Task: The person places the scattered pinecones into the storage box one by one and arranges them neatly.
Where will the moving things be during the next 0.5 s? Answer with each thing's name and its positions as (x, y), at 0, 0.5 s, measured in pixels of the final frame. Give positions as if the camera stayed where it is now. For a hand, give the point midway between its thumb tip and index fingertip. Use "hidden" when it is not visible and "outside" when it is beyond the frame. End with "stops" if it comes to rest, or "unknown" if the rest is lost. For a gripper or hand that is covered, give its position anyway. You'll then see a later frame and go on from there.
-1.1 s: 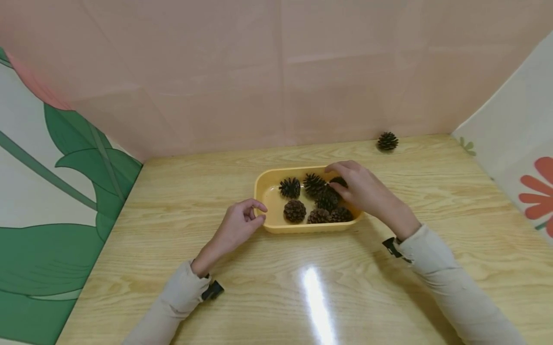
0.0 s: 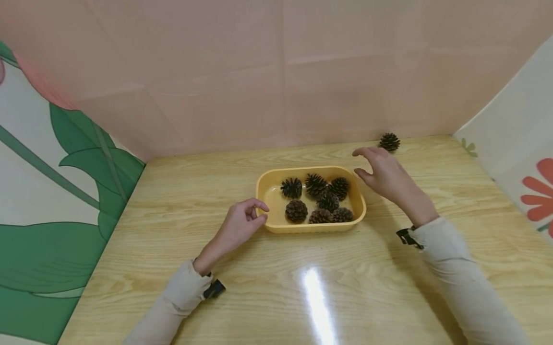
right hand: (365, 163) (376, 155)

